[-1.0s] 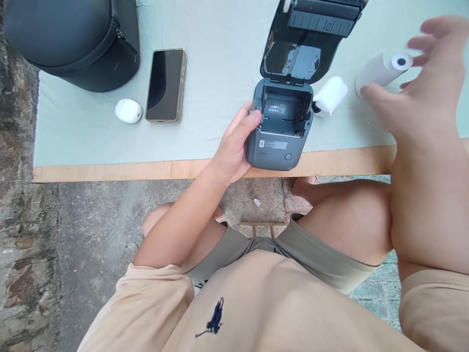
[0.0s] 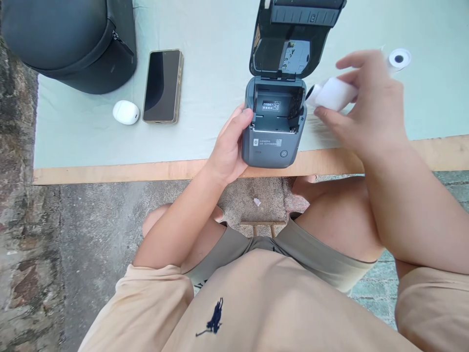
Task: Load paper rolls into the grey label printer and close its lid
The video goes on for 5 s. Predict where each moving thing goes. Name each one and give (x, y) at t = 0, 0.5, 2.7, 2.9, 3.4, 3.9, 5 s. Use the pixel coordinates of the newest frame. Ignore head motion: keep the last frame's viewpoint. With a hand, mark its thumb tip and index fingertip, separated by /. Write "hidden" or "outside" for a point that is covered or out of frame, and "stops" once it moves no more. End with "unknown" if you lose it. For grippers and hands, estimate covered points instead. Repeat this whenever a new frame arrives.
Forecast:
grey label printer: (274, 113) (276, 117) (281, 120) (279, 123) (276, 126) (276, 123) (284, 123)
thin paper roll with wide black core: (331, 95) (297, 96) (280, 127) (276, 151) (272, 157) (272, 151) (287, 126)
left hand: (250, 107)/(270, 108) (256, 107)/(269, 106) (277, 141)/(267, 107) (278, 141)/(266, 106) (269, 121)/(271, 109) (238, 97)/(270, 104) (270, 113)/(279, 108)
right hand: (319, 114)/(332, 72) (300, 109)/(299, 95) (308, 118)/(307, 75) (303, 127)/(293, 97) (289, 136)/(287, 91) (296, 126)/(289, 76) (289, 132)/(289, 112)

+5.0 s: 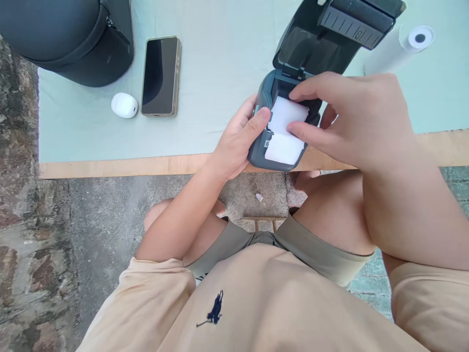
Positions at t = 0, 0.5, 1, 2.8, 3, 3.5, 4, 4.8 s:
grey label printer: (286, 113) (283, 111) (282, 107) (281, 109) (280, 110) (275, 110) (282, 113) (280, 118)
thin paper roll with wide black core: (289, 117) (353, 76) (354, 77) hidden (329, 91) stops
thick paper roll with small core: (399, 50) (399, 50) (399, 50) (338, 62) (299, 94) (272, 116) (283, 120) (271, 158)
left hand: (270, 102)/(281, 97) (263, 97)/(275, 99) (255, 92)/(278, 101) (265, 103)/(274, 94) (261, 110)/(272, 90) (267, 110)/(268, 98) (282, 123)/(271, 95) (270, 107)/(280, 99)
right hand: (291, 124)/(292, 102) (349, 96)/(348, 51) (317, 100)/(326, 81) (317, 104)/(346, 41) (298, 111)/(298, 88) (277, 141)/(280, 136) unknown

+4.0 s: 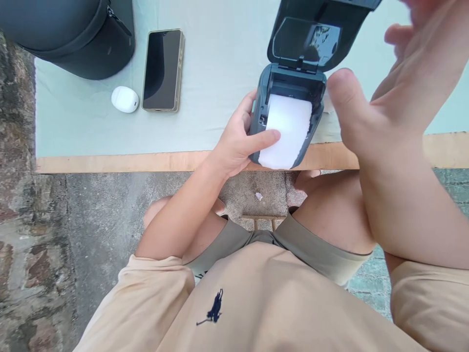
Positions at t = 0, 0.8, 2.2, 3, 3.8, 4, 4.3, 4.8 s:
thick paper roll with small core: (289, 117) (276, 156) (272, 155) (295, 118) (404, 43) (437, 22) (417, 49) (387, 61)
left hand: (289, 119)/(277, 92) (278, 103)/(287, 96) (246, 94)/(276, 100) (272, 97)/(295, 89) (261, 88)/(284, 100) (251, 80)/(289, 92) (256, 78)/(290, 92) (258, 78)/(289, 94)

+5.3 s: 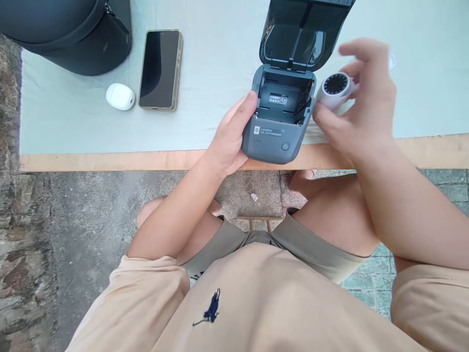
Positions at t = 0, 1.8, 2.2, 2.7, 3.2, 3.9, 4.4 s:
grey label printer: (281, 107) (284, 114) (283, 115) (282, 113) (281, 115) (286, 111) (289, 115)
thin paper roll with wide black core: (333, 92) (279, 144) (274, 148) (277, 145) (272, 149) (288, 113) (292, 121)
left hand: (254, 85)/(282, 99) (281, 124)/(273, 98) (268, 104)/(277, 96) (248, 89)/(281, 97) (247, 91)/(270, 96) (268, 105)/(281, 97) (272, 108)/(284, 99)
right hand: (310, 106)/(331, 53) (353, 71)/(343, 27) (296, 120)/(291, 73) (302, 111)/(297, 67) (289, 151)/(297, 62) (327, 74)/(332, 78) (292, 128)/(290, 101)

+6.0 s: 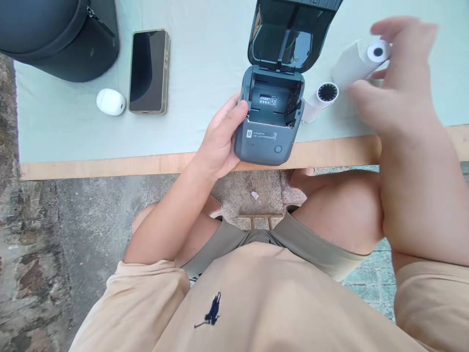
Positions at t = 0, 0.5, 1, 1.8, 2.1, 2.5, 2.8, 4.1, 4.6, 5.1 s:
grey label printer: (270, 108) (269, 106) (274, 106) (274, 107) (271, 105) (271, 105) (278, 108) (275, 116) (274, 113) (278, 109)
thick paper roll with small core: (361, 63) (375, 45) (348, 60) (271, 102) (266, 114) (266, 116) (272, 121) (263, 158) (267, 152) (270, 134)
left hand: (245, 98)/(268, 96) (246, 97)/(265, 96) (253, 99)/(266, 90) (254, 97)/(265, 88) (255, 103)/(263, 92) (265, 113)/(263, 91) (274, 132)/(268, 89) (264, 108)/(272, 96) (235, 89)/(269, 96) (247, 88)/(280, 94)
right hand: (354, 91)/(372, 27) (379, 42)/(376, 20) unknown

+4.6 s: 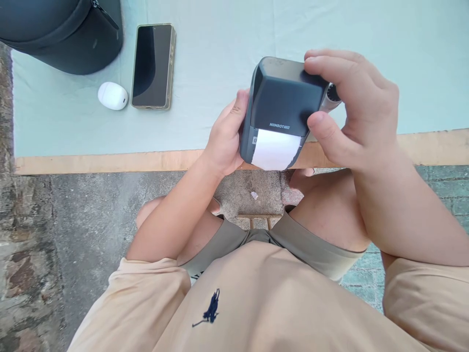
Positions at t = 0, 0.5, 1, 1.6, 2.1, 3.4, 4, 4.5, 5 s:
thin paper roll with wide black core: (331, 97) (331, 97) (331, 97) (331, 97) (331, 97) (331, 97) (415, 41) (309, 101) (294, 104)
thick paper roll with small core: (276, 150) (279, 132) (291, 116) (303, 99) (433, 35) (385, 57) stops
left hand: (244, 86)/(277, 94) (257, 85)/(289, 92) (272, 94)/(293, 89) (269, 96)/(284, 85) (254, 86)/(280, 91) (259, 87)/(280, 91) (257, 87)/(280, 91) (260, 90)/(276, 89) (266, 98)/(276, 87)
right hand: (306, 122)/(299, 67) (310, 120)/(332, 49) (298, 110)/(297, 93) (296, 122)/(307, 81) outside/(404, 19) (317, 121)/(329, 81) (401, 50)/outside (297, 122)/(312, 91) (287, 114)/(302, 110)

